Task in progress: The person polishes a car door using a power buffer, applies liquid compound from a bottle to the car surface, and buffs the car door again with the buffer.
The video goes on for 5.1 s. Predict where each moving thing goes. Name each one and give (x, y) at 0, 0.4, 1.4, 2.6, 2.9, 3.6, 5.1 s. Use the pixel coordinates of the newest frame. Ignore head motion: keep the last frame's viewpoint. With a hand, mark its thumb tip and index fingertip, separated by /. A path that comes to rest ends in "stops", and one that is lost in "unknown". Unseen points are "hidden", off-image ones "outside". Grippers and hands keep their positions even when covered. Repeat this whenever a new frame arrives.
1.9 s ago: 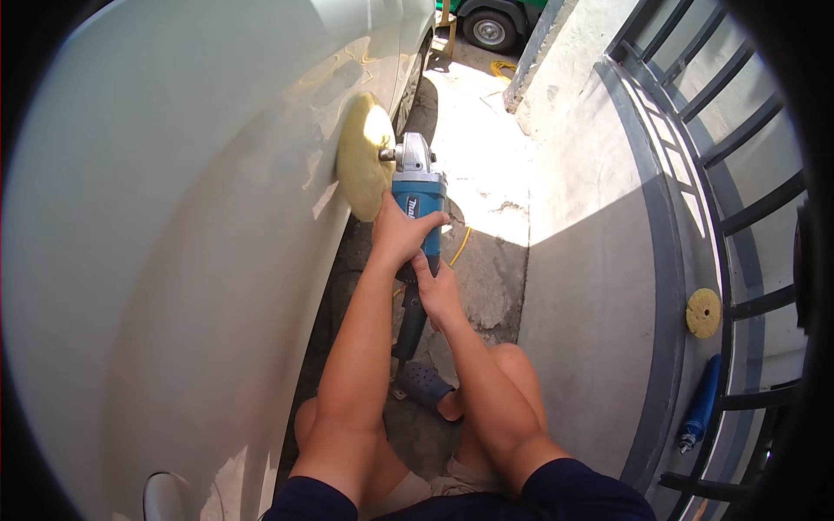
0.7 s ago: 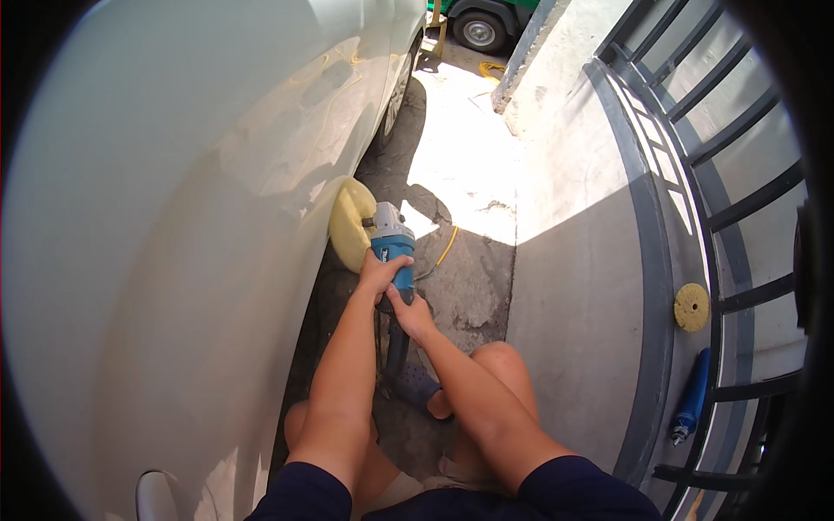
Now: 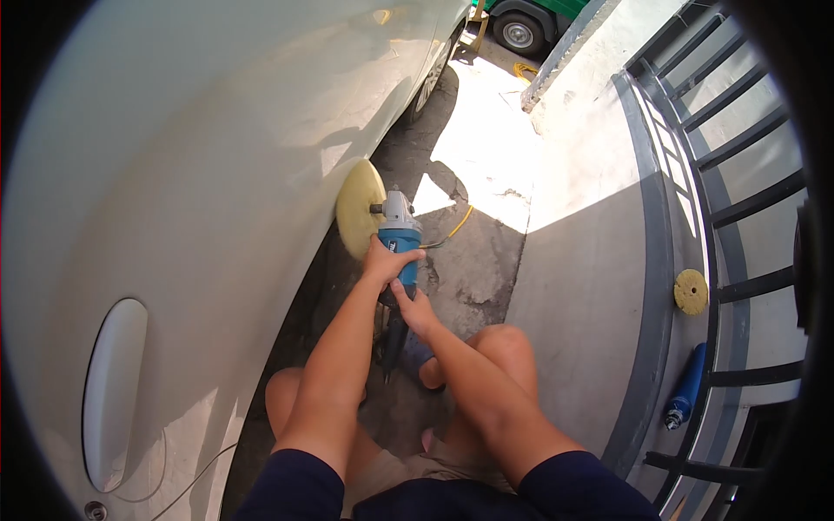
teal power buffer with wool pad: (396, 236) (380, 269) (353, 337) (349, 328) (327, 372) (392, 215) (317, 416)
left hand: (419, 255)/(384, 239) (410, 290)/(362, 273) (389, 359)/(334, 347) (378, 362)/(322, 341) (369, 400)/(304, 387) (420, 268)/(356, 220) (338, 452)/(288, 434)
right hand: (392, 281)/(397, 292) (382, 324)/(385, 322) (370, 395)/(375, 360) (359, 389)/(352, 363) (344, 420)/(339, 380) (384, 292)/(381, 285) (336, 450)/(332, 425)

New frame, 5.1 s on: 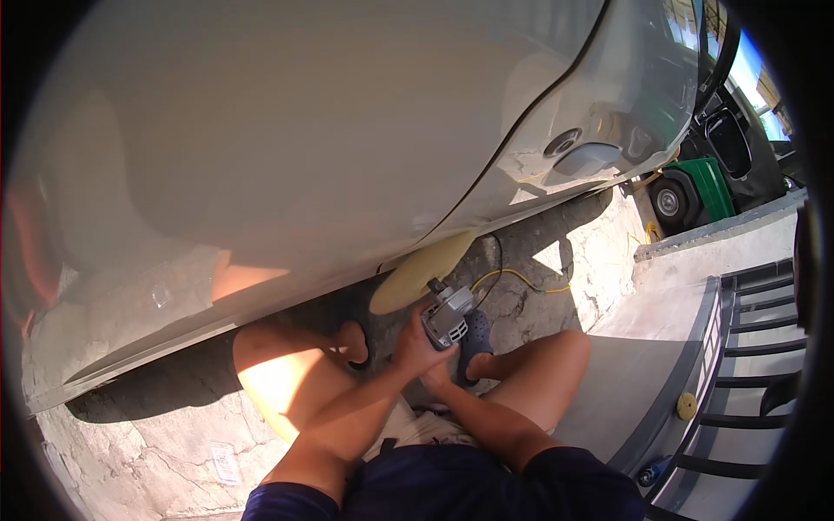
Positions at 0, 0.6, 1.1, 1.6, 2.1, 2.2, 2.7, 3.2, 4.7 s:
teal power buffer with wool pad: (443, 313) (488, 291) (437, 317) (530, 266) (479, 301) (478, 303) (574, 245) (523, 271) (637, 229)
left hand: (456, 345)/(428, 303) (493, 323)/(470, 285) (461, 345)/(423, 308) (532, 301)/(514, 260) (499, 337)/(466, 288) (502, 338)/(465, 289) (571, 283)/(561, 233) (530, 311)/(516, 260) (644, 259)/(632, 214)
right hand: (409, 354)/(419, 334) (447, 332)/(443, 331) (416, 360)/(422, 333) (488, 303)/(481, 295) (450, 337)/(455, 314) (458, 335)/(460, 315) (517, 282)/(520, 267) (466, 312)/(483, 287) (607, 264)/(595, 262)

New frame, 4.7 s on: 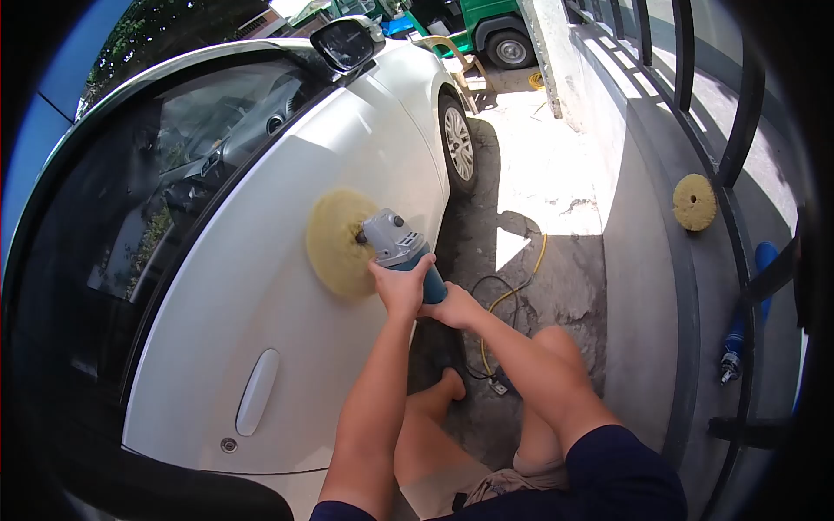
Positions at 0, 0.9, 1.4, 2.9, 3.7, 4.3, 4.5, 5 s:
teal power buffer with wool pad: (401, 250) (422, 196) (391, 323) (446, 207) (458, 231) (464, 241) (467, 245) (446, 204)
left hand: (430, 256)/(381, 257) (445, 198)/(405, 206) (422, 311)/(369, 310) (457, 208)/(428, 212) (471, 234)/(439, 236) (478, 246)/(451, 252) (478, 249)/(463, 256) (456, 209)/(439, 215)
right hand: (416, 314)/(437, 297) (428, 246)/(453, 240) (420, 367)/(431, 326) (440, 243)/(465, 238) (450, 263)/(474, 265) (457, 274)/(482, 278) (462, 278)/(488, 279) (441, 249)/(471, 236)

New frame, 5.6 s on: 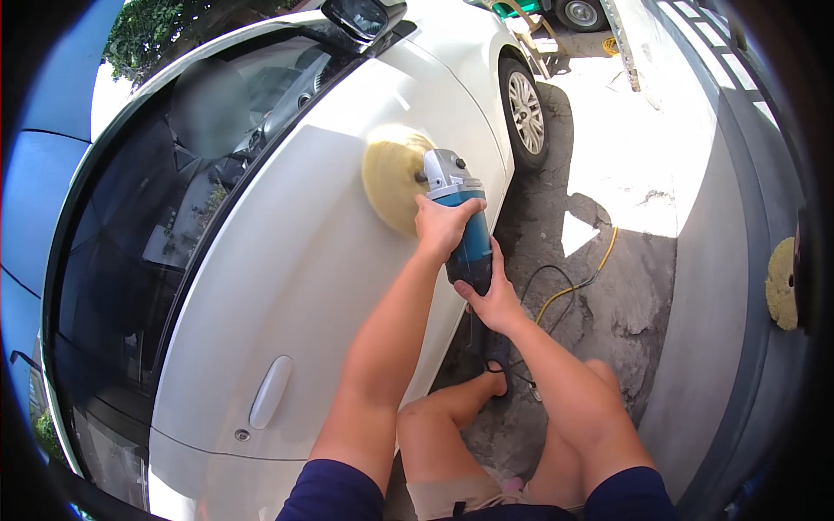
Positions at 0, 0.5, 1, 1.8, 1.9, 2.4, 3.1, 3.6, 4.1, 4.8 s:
teal power buffer with wool pad: (456, 198) (338, 371) (334, 293) (254, 378) (233, 424) (224, 431) (292, 328) (200, 456) (221, 320) (334, 472)
left hand: (480, 204)/(434, 203) (351, 376)/(309, 354) (343, 288)/(325, 269) (244, 379)/(258, 346) (223, 431)/(237, 398) (233, 426)/(241, 387) (276, 353)/(311, 319) (190, 483)/(209, 431) (258, 315)/(295, 286) outside/(336, 461)
right hand: (454, 283)/(494, 240) (406, 424)/(396, 357) (405, 385)/(428, 313) (349, 470)/(371, 379) (329, 506)/(335, 421) (323, 511)/(340, 432) (387, 431)/(401, 388) outside/(251, 469) (345, 416)/(373, 339) (391, 520)/(387, 471)

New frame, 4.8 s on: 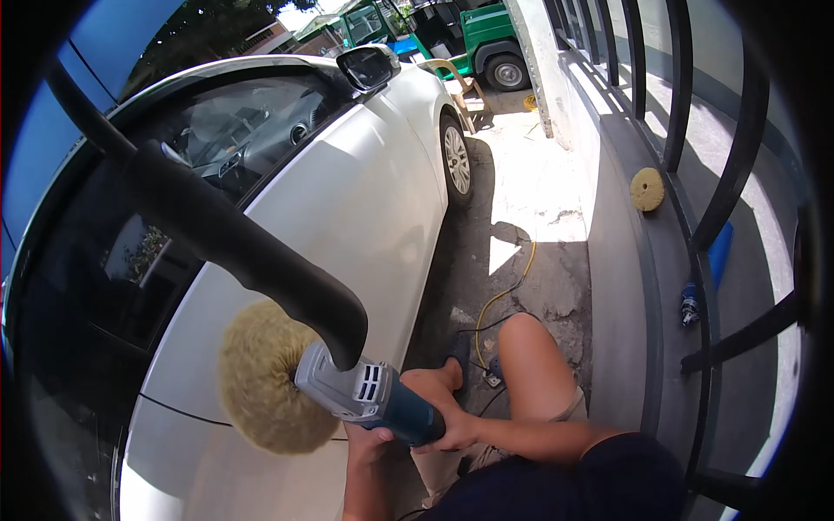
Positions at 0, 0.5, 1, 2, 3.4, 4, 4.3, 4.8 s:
teal power buffer with wool pad: (365, 393) outside (369, 496) (449, 436) (425, 458) (445, 512) (460, 505) (466, 503)
blue compound bottle: (706, 271) (706, 271) (706, 271) (706, 271) (537, 329) (422, 432) (408, 429) (416, 412)
left hand: (389, 432)/(370, 372) outside/(267, 490) (419, 511)/(373, 467) (469, 459)/(454, 430) (456, 470)/(434, 449) (432, 506)/(406, 496) (434, 490)/(413, 487) (434, 488)/(413, 485)
right hand: (417, 454)/(405, 399) (278, 414)/(280, 373) (437, 413)/(446, 384) (627, 295)/(649, 264) (499, 336)/(553, 295) (426, 445)/(428, 420) (410, 440)/(416, 417) (420, 419)/(422, 394)

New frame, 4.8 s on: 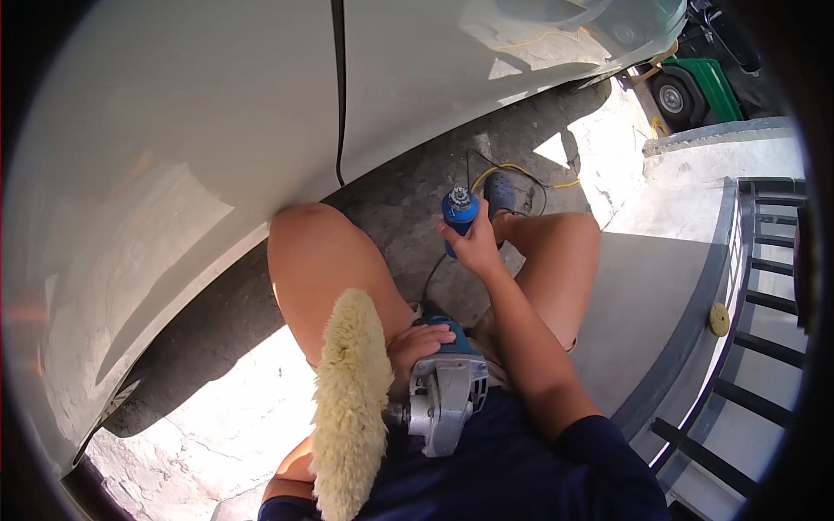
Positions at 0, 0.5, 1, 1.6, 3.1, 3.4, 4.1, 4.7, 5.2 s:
teal power buffer with wool pad: (438, 388) (424, 393) (415, 385) (391, 407) (391, 407) (391, 407) (392, 402) (400, 398) (414, 381)
blue compound bottle: (459, 218) (419, 268) (434, 292) (439, 316) hidden (436, 214) (472, 192) (543, 148) (568, 131)
left hand: (451, 363)/(434, 344) (453, 381)/(430, 350) (256, 405)/(242, 389) unknown
right hand: (440, 224)/(465, 198) (405, 283)/(424, 243) (407, 305)/(421, 258) (412, 323)/(428, 269) unknown

